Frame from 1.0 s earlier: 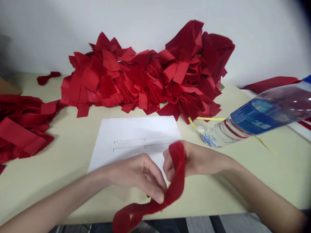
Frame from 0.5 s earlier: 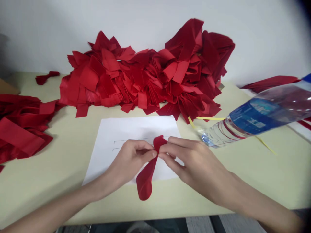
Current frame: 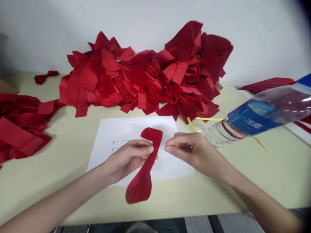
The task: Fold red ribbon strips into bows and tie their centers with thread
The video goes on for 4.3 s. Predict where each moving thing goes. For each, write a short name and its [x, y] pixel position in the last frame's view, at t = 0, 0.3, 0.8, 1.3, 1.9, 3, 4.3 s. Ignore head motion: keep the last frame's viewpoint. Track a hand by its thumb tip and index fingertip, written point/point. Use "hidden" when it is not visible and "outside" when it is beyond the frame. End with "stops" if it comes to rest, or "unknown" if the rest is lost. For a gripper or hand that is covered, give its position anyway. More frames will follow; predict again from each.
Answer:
red ribbon bow with thin tie: [154, 153] [163, 164] [169, 189] [155, 151] [154, 147] [154, 146] [157, 154]
left hand: [155, 150]/[154, 152] [164, 161]/[165, 161] [168, 188]/[169, 190] [155, 149]/[157, 153] [156, 144]/[157, 146] [157, 147]/[159, 150] [158, 152]/[162, 142]
right hand: [167, 149]/[167, 154] [167, 166]/[164, 168] [169, 166]/[167, 170] [168, 153]/[167, 159] [173, 146]/[165, 147] [168, 147]/[164, 152] [171, 141]/[168, 145]

